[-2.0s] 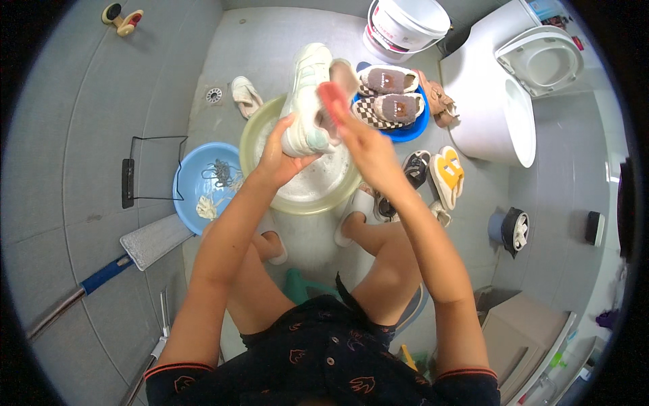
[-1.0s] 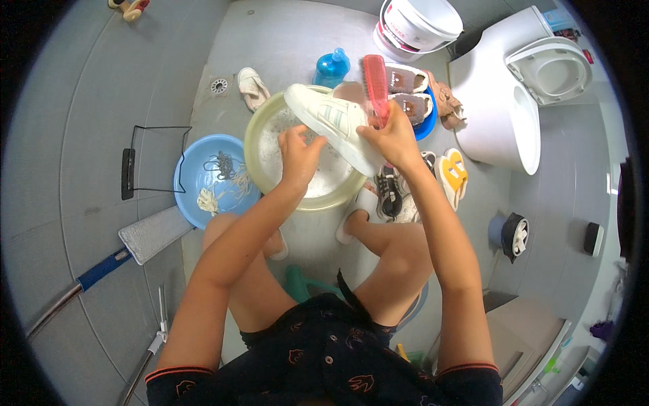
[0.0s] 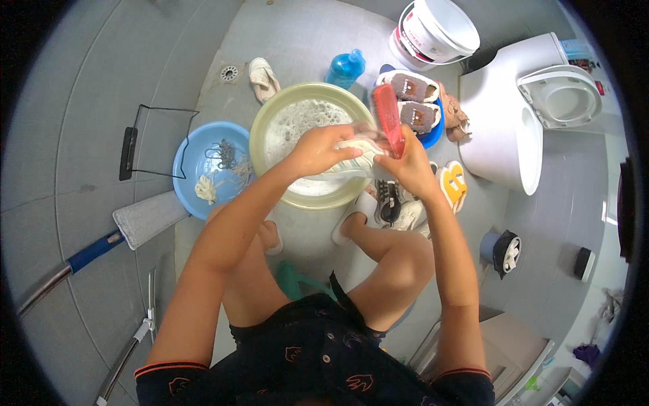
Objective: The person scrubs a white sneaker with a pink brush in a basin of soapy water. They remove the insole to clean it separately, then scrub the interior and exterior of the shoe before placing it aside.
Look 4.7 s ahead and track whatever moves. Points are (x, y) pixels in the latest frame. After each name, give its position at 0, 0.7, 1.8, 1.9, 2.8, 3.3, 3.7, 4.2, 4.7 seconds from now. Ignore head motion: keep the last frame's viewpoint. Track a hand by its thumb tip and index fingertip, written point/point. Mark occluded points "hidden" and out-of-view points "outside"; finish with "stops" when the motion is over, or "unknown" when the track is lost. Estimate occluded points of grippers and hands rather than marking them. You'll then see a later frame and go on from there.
white sneaker with pale green stripes: (350, 154) (324, 141) (332, 125) (334, 131) (333, 141) (329, 145) (325, 138) (333, 138) (320, 141)
pink scrub brush: (388, 119) (347, 128) (361, 111) (366, 113) (363, 118) (347, 136) (339, 135) (367, 117) (332, 127)
left hand: (357, 158)/(353, 144) (339, 136)/(345, 115) (337, 136)/(340, 115) (342, 141)/(345, 118) (344, 143)/(346, 120) (343, 142)/(349, 120) (338, 140)/(344, 119) (337, 142)/(341, 122) (335, 142)/(338, 120)
right hand: (377, 156)/(384, 134) (341, 157)/(353, 125) (359, 136)/(365, 106) (359, 141)/(368, 111) (357, 146)/(367, 115) (348, 166)/(354, 132) (341, 171)/(344, 136) (360, 148)/(369, 118) (331, 160)/(333, 128)

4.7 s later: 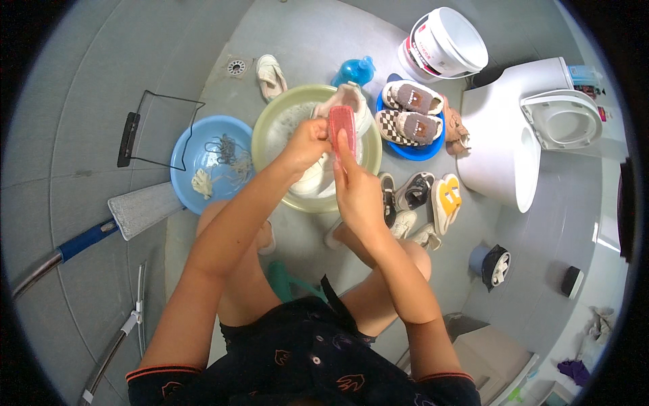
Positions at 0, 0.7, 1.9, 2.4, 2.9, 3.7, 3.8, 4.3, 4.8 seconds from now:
white sneaker with pale green stripes: (327, 144) (337, 145) (341, 111) (346, 122) (343, 139) (335, 160) stops
pink scrub brush: (342, 132) (365, 120) (378, 114) (423, 114) (414, 98) (398, 102) (405, 104) (351, 135) (362, 135)
left hand: (342, 146)/(347, 125) (343, 149)/(350, 130) (339, 141)/(350, 128) (343, 149)/(354, 131) (347, 164)/(359, 150) (337, 127)/(335, 124) (337, 127)/(335, 124) (334, 128)/(332, 119) (337, 134)/(334, 128)
right hand: (338, 165)/(343, 133) (360, 146)/(370, 118) (371, 147)/(381, 115) (396, 136)/(425, 121) (388, 122)/(403, 118) (387, 126)/(400, 128) (395, 124)/(410, 128) (346, 166)/(362, 125) (356, 162)/(365, 127)

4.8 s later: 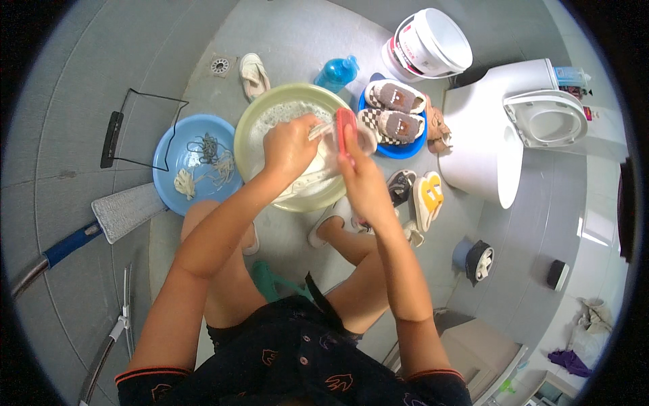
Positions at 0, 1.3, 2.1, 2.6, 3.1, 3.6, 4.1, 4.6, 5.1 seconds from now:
white sneaker with pale green stripes: (316, 160) (321, 164) (319, 161) (320, 181) (330, 164) (322, 168) (313, 186) (329, 187) (321, 187)
pink scrub brush: (346, 135) (349, 144) (397, 126) (363, 108) (362, 82) (358, 127) (329, 139) (357, 118) (330, 138)
left hand: (320, 133)/(317, 128) (325, 139)/(325, 129) (319, 136)/(320, 124) (337, 155)/(343, 131) (333, 135)/(338, 101) (319, 131)/(312, 102) (315, 136)/(316, 116) (322, 140)/(327, 123) (313, 139)/(321, 118)
right hand: (340, 161)/(348, 127) (346, 172)/(353, 136) (367, 150)/(419, 119) (355, 148)/(374, 97) (349, 125)/(369, 71) (343, 156)/(366, 119) (331, 166)/(338, 132) (352, 146)/(357, 115) (344, 165)/(342, 131)

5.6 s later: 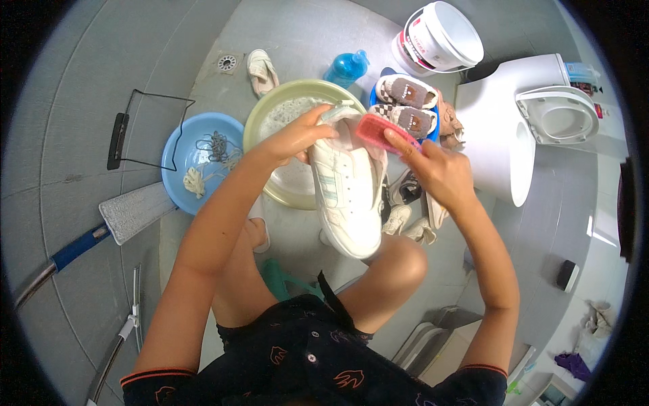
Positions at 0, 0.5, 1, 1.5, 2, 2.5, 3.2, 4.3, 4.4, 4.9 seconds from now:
white sneaker with pale green stripes: (348, 183) (362, 167) (360, 184) (359, 197) (356, 175) (352, 186) (355, 173) (349, 162) (345, 157) (354, 176)
pink scrub brush: (383, 134) (379, 103) (378, 111) (355, 133) (365, 109) (358, 128) (367, 103) (384, 92) (386, 88) (365, 95)
left hand: (342, 128)/(334, 112) (335, 107)/(330, 100) (335, 128)/(334, 104) (353, 167)/(337, 122) (340, 141)/(335, 101) (344, 148)/(345, 114) (337, 133)/(332, 100) (324, 125)/(324, 99) (319, 121)/(320, 96) (332, 120)/(330, 100)
right hand: (411, 158)/(390, 133) (400, 138)/(395, 95) (424, 116)/(387, 94) (384, 124)/(360, 127) (404, 96)/(371, 86) (375, 101)/(381, 97) (385, 94)/(397, 76) (395, 98)/(410, 84) (398, 93)/(416, 84) (378, 96)/(394, 85)

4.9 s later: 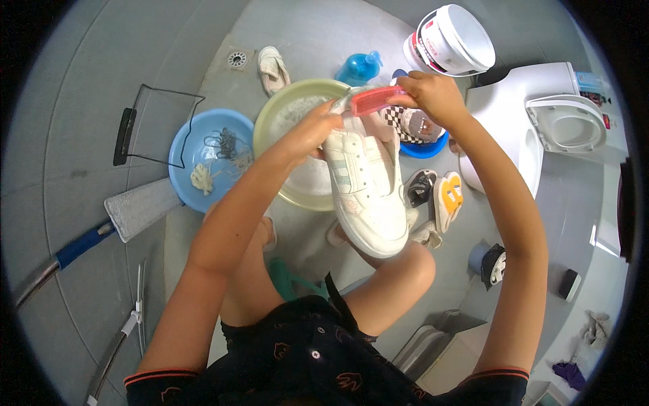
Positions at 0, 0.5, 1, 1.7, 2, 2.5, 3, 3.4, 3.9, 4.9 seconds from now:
white sneaker with pale green stripes: (365, 181) (365, 183) (363, 180) (365, 169) (358, 173) (356, 176) (349, 164) (350, 158) (351, 160) (362, 171)
pink scrub brush: (378, 99) (387, 103) (403, 89) (400, 96) (366, 95) (372, 103) (354, 96) (390, 91) (401, 107) (407, 113)
left hand: (345, 124)/(342, 103) (339, 129)/(344, 106) (339, 129)/(341, 102) (334, 121)/(329, 94) (335, 122)/(334, 94) (333, 123)/(334, 92) (327, 119)/(334, 92) (326, 112)/(329, 82) (326, 117)/(336, 88) (337, 120)/(336, 97)
right hand: (392, 101)/(408, 90) (398, 104)/(414, 94) (411, 99)/(427, 96) (407, 105)/(422, 99) (380, 102)/(396, 94) (378, 110)/(395, 101) (379, 98)/(395, 99) (400, 102)/(402, 110) (409, 111)/(415, 114) (416, 122)/(433, 122)

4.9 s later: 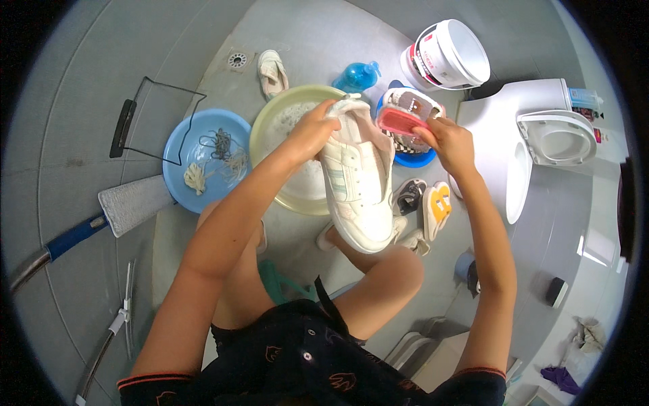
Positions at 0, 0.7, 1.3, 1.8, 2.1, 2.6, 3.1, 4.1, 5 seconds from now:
white sneaker with pale green stripes: (358, 176) (361, 181) (330, 146) (340, 158) (343, 167) (334, 182) (325, 180) (327, 170) (338, 164)
pink scrub brush: (404, 122) (375, 116) (398, 138) (393, 122) (393, 126) (379, 138) (351, 155) (355, 146) (379, 149)
left hand: (337, 126)/(336, 103) (340, 123)/(344, 104) (332, 118)/(327, 87) (337, 122)/(333, 94) (347, 135)/(344, 102) (344, 121)/(329, 111) (342, 122)/(324, 112) (338, 111)/(322, 106) (354, 116)/(333, 105)
right hand: (412, 130)/(428, 131) (383, 121)/(401, 115) (400, 158)/(403, 158) (367, 143)/(379, 134) (370, 145)/(377, 135) (364, 164)/(387, 133) (378, 178)/(355, 151) (371, 169)/(358, 145) (385, 170)/(380, 146)

